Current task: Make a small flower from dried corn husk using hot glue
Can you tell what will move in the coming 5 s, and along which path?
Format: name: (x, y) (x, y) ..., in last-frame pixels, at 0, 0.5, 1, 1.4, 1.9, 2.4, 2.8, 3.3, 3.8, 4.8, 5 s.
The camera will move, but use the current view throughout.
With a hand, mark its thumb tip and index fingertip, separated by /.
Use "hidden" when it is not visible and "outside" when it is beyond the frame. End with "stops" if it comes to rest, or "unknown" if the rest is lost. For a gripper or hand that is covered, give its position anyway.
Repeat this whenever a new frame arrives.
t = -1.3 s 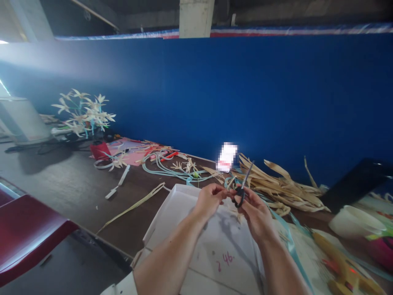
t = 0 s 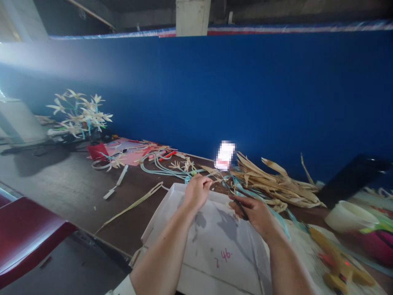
black-handled scissors: (238, 202) (251, 193) (255, 195) (238, 196) (240, 194) (222, 207) (227, 201) (256, 191) (250, 199) (255, 201) (255, 201)
thin corn husk strip: (214, 182) (213, 182) (213, 182) (206, 179) (205, 178) (226, 191) (227, 189) (224, 187) (226, 189) (224, 192) (226, 195)
left hand: (210, 181)/(213, 184) (210, 182)/(213, 184) (214, 183)/(213, 181) (207, 178)/(207, 174) (209, 176)/(207, 175) (226, 193)/(226, 193) (226, 192)/(227, 190) (224, 189)/(224, 190) (226, 191)/(225, 192) stops
right hand: (232, 202)/(229, 197) (245, 195)/(248, 190) (250, 194)/(255, 198) (232, 196)/(231, 192) (233, 195)/(241, 195) (222, 210)/(226, 210) (228, 202)/(230, 196) (254, 195)/(258, 194) (257, 200)/(256, 195) (223, 198)/(222, 201) (224, 199)/(223, 205)

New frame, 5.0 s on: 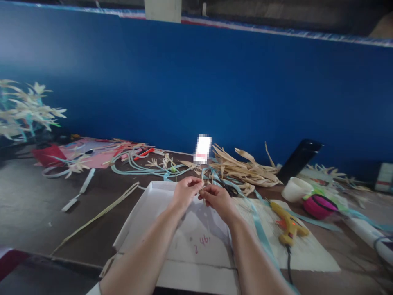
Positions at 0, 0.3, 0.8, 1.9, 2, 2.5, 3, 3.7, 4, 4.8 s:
thin corn husk strip: (202, 186) (203, 185) (202, 185) (200, 187) (200, 188) (200, 187) (199, 184) (190, 188) (189, 187) (196, 212)
left hand: (203, 183)/(201, 182) (203, 183)/(203, 183) (203, 183)/(203, 184) (202, 185)/(201, 187) (202, 186)/(201, 188) (201, 184)/(200, 187) (199, 180)/(199, 183) (186, 174)/(187, 177) (183, 174)/(185, 176) (195, 191)/(197, 194)
right hand: (199, 190)/(200, 195) (201, 188)/(200, 192) (200, 189)/(200, 195) (198, 191)/(199, 199) (198, 191)/(199, 199) (197, 192)/(200, 199) (196, 193)/(199, 200) (219, 181)/(217, 183) (217, 186)/(217, 188) (215, 194)/(214, 196)

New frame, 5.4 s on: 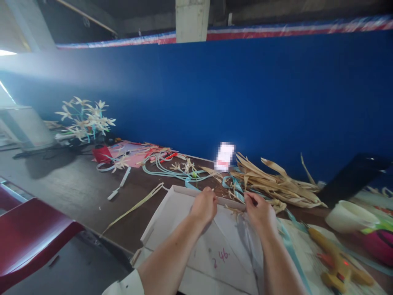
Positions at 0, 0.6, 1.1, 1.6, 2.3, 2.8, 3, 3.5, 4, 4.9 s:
thin corn husk strip: (217, 225) (217, 236) (218, 237) (219, 240) (219, 240) (219, 240) (219, 240) (219, 240) (219, 240) (221, 253)
flat white cardboard box: (200, 239) (197, 253) stops
long light blue ribbon: (281, 228) hidden hidden hidden (244, 194) (239, 185) (238, 182) (246, 182) (253, 187) (268, 198)
left hand: (213, 199)/(215, 204) (212, 206)/(214, 213) (214, 206)/(215, 209) (214, 206)/(216, 210) (214, 206)/(216, 210) (215, 207)/(216, 210) (214, 208)/(216, 210) (214, 208)/(216, 211) (215, 206)/(216, 210) (218, 216)/(218, 219)
right hand: (247, 195)/(244, 194) (245, 186)/(242, 186) (231, 191)/(229, 190) (236, 191)/(234, 191) (242, 184)/(239, 182) (239, 196)/(237, 188) (247, 189)/(245, 186) (257, 188)/(254, 185) (233, 189)/(231, 186) (235, 193)/(235, 193)

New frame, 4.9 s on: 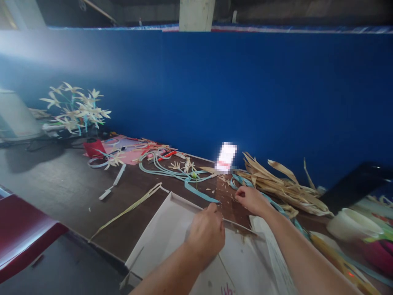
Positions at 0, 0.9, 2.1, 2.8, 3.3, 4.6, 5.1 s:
thin corn husk strip: (223, 263) hidden hidden hidden (226, 266) (224, 256) (219, 234)
flat white cardboard box: (200, 264) (202, 266) (200, 263) (200, 262) (200, 264) (198, 268) (197, 242)
short light blue ribbon: (198, 193) (197, 191) (195, 178) stops
small corn husk sliver: hidden hidden (221, 179) (209, 189) (221, 174) hidden (262, 201)
left hand: (221, 221)/(220, 225) (223, 224)/(223, 225) (225, 225)/(224, 225) (224, 227)/(224, 224) (223, 222)/(223, 223) (221, 216)/(223, 221) (217, 200)/(217, 204)
right hand: (237, 196)/(236, 196) (220, 194)/(218, 194) (224, 185)/(224, 189) (212, 183)/(211, 187) (223, 173)/(224, 170) unknown

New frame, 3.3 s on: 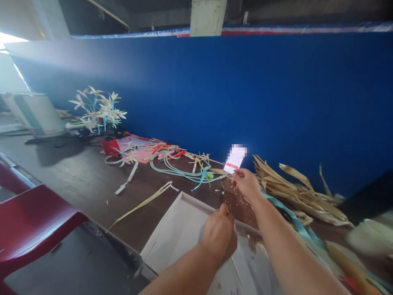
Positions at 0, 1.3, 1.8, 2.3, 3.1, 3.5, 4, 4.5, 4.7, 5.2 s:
thin corn husk strip: (235, 267) (233, 257) (228, 236) (231, 231) (200, 218) (196, 221) (197, 223) (197, 224) (198, 224) (220, 224)
flat white cardboard box: (209, 263) (207, 267) (207, 243) (212, 238) (179, 229) (174, 229) (174, 230) (174, 231) (175, 230) (201, 235)
small corn husk sliver: (231, 175) hidden (273, 205) (263, 194) (277, 209) hidden hidden hidden hidden (270, 226)
left hand: (232, 224)/(232, 224) (231, 217)/(232, 223) (226, 201)/(226, 205) (229, 200)/(229, 204) (199, 190)/(200, 194) (197, 191)/(196, 195) (196, 192)/(196, 196) (196, 192)/(197, 196) (196, 192)/(196, 196) (219, 196)/(219, 197)

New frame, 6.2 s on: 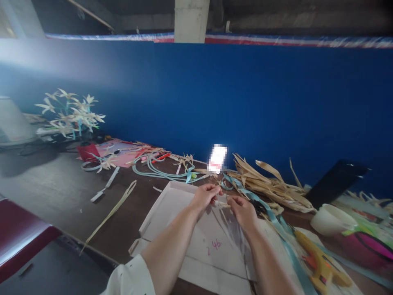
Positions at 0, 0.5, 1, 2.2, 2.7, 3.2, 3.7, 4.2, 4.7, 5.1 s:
thin corn husk strip: (218, 201) (223, 200) (222, 200) (222, 198) (232, 201) (235, 205) (232, 201) stops
small corn husk sliver: (225, 197) (225, 197) (226, 197) (226, 197) (237, 195) (238, 198) (241, 193) stops
left hand: (222, 188)/(222, 193) (227, 192)/(225, 194) (226, 193)/(224, 195) (224, 190)/(224, 192) (234, 202)/(232, 202) (234, 209)/(232, 212) (232, 206)/(230, 209) (232, 208)/(232, 209) (232, 204)/(231, 208) (232, 202)/(230, 209)
right hand: (228, 197)/(226, 201) (225, 198)/(225, 204) (224, 199)/(222, 201) (225, 201)/(222, 202) (234, 195)/(234, 195) (237, 195)/(237, 196) (233, 197)/(233, 196) (233, 197)/(233, 199) (231, 198)/(230, 199) (230, 199)/(230, 197)

